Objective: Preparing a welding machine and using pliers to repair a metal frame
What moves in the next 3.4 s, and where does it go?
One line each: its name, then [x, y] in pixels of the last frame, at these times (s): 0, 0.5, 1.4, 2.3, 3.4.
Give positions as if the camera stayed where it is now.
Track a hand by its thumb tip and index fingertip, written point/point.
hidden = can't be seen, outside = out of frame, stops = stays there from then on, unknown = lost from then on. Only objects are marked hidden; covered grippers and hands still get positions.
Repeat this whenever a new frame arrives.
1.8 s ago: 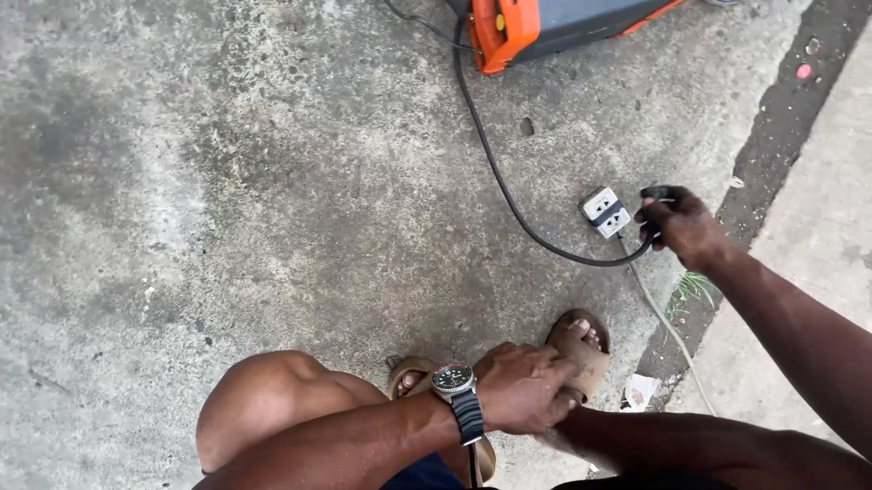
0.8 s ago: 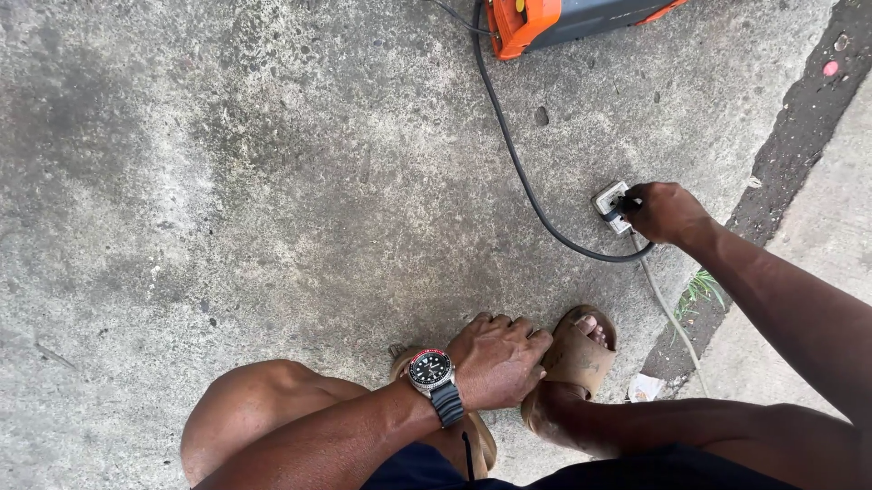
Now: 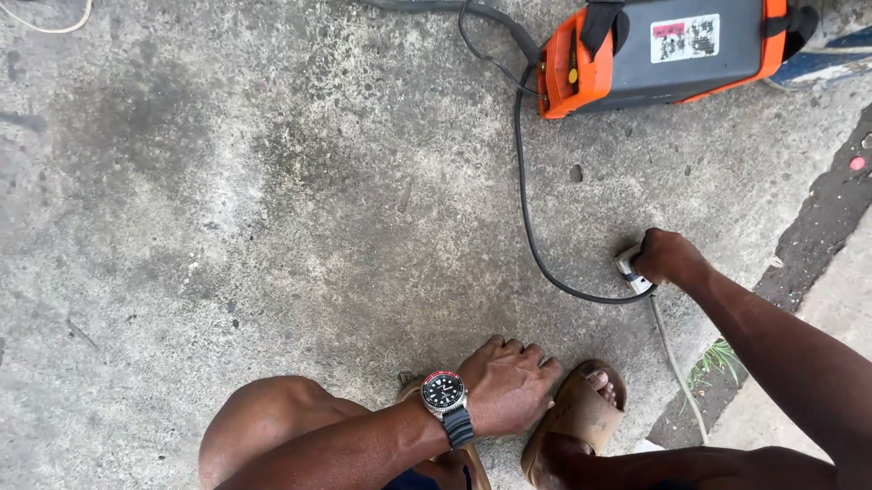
black power plug with cord: [640, 261] [636, 267] [593, 400] stops
left hand: [542, 399]/[543, 374] [544, 401]/[544, 377] outside outside outside
right hand: [656, 262]/[656, 270] [633, 274]/[636, 269] outside outside [815, 307]/[725, 328]

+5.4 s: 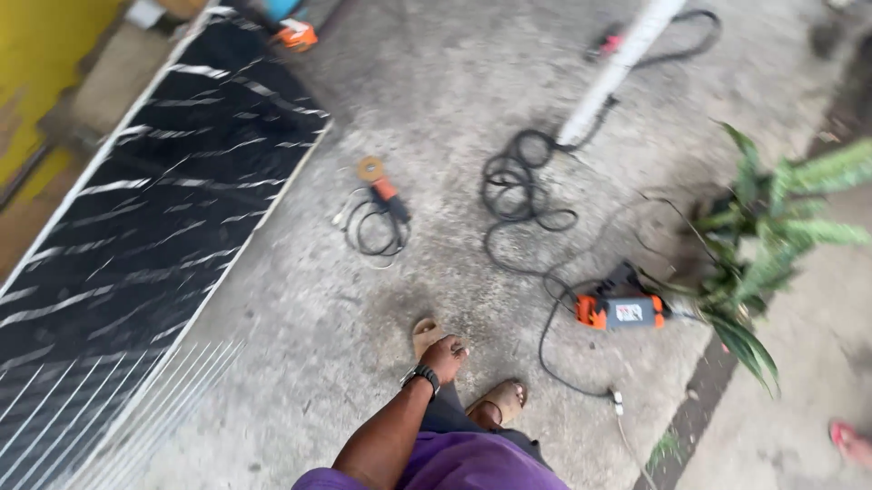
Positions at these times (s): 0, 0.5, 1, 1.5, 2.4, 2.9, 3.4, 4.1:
left hand: [460, 350]/[459, 345] [307, 472]/[305, 470] outside outside outside outside outside outside

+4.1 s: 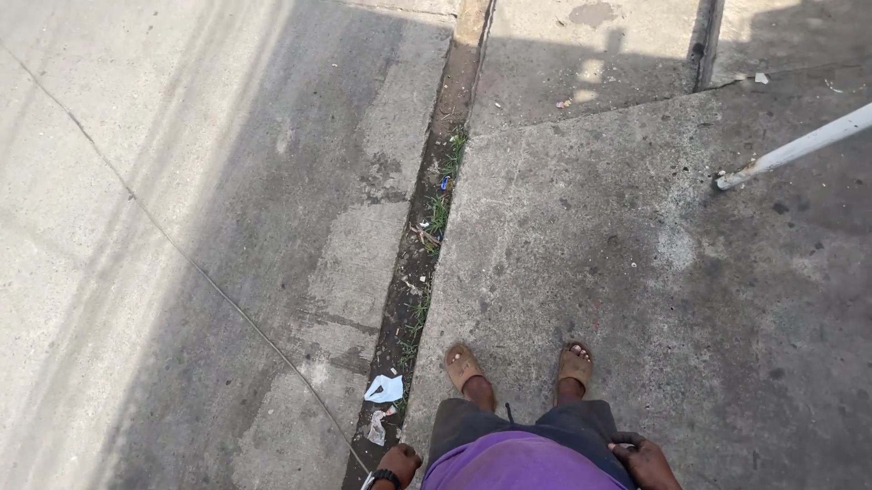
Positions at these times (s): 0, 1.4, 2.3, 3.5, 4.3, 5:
left hand: [423, 451]/[416, 450] [477, 363]/[477, 356] [552, 299]/[551, 294] outside outside outside

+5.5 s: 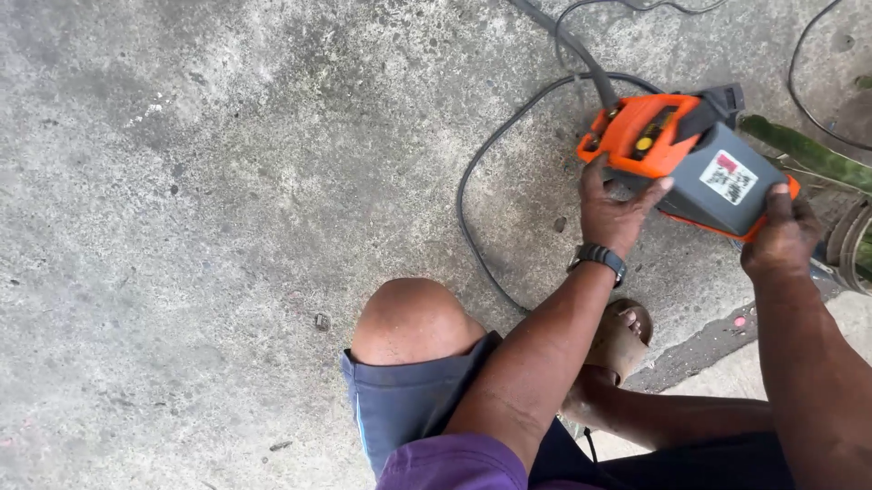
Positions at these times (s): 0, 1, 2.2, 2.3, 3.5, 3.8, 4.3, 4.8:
left hand: [666, 188]/[610, 153] [713, 197]/[644, 163] [715, 191]/[645, 148] [716, 191]/[646, 147] [680, 178]/[651, 153] [681, 174]/[675, 155] [678, 172]/[675, 156] [676, 176]/[671, 163]
right hand: [782, 189]/[777, 193] [801, 187]/[787, 178] [807, 171]/[780, 171] [807, 172]/[781, 169] [804, 181]/[778, 180] stops

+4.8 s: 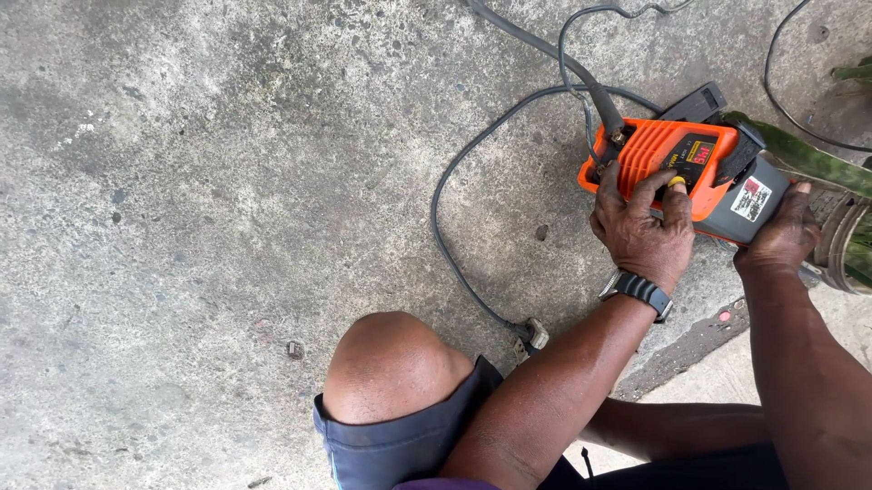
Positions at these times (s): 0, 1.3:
orange and grey welding machine: [691, 176] [692, 156]
left hand: [680, 193]/[674, 179] [605, 156]/[599, 140]
right hand: [810, 185]/[783, 187] [786, 146]/[784, 158]

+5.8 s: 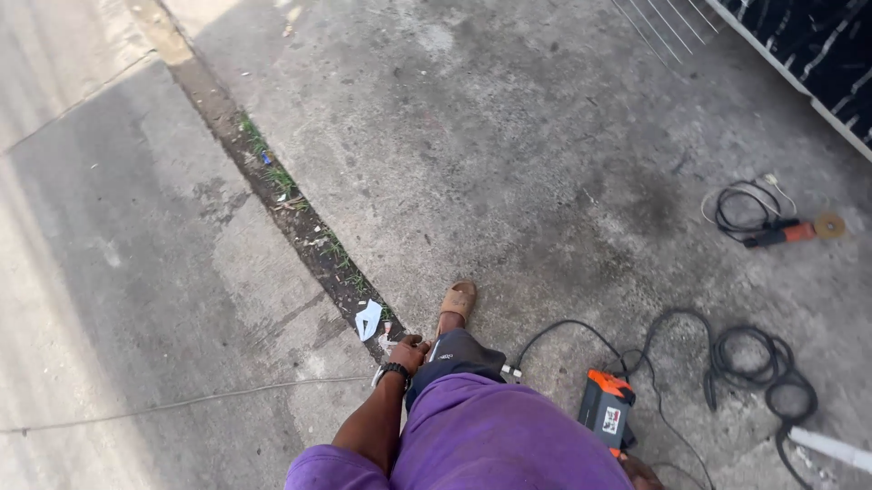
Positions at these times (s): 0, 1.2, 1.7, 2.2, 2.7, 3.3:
left hand: [429, 343]/[421, 340] [461, 275]/[456, 266] [495, 325]/[488, 303] [529, 318]/[528, 299] [520, 295]/[519, 284] [516, 287]/[515, 279]
right hand: [621, 464]/[615, 459] [521, 484]/outside outside outside outside outside

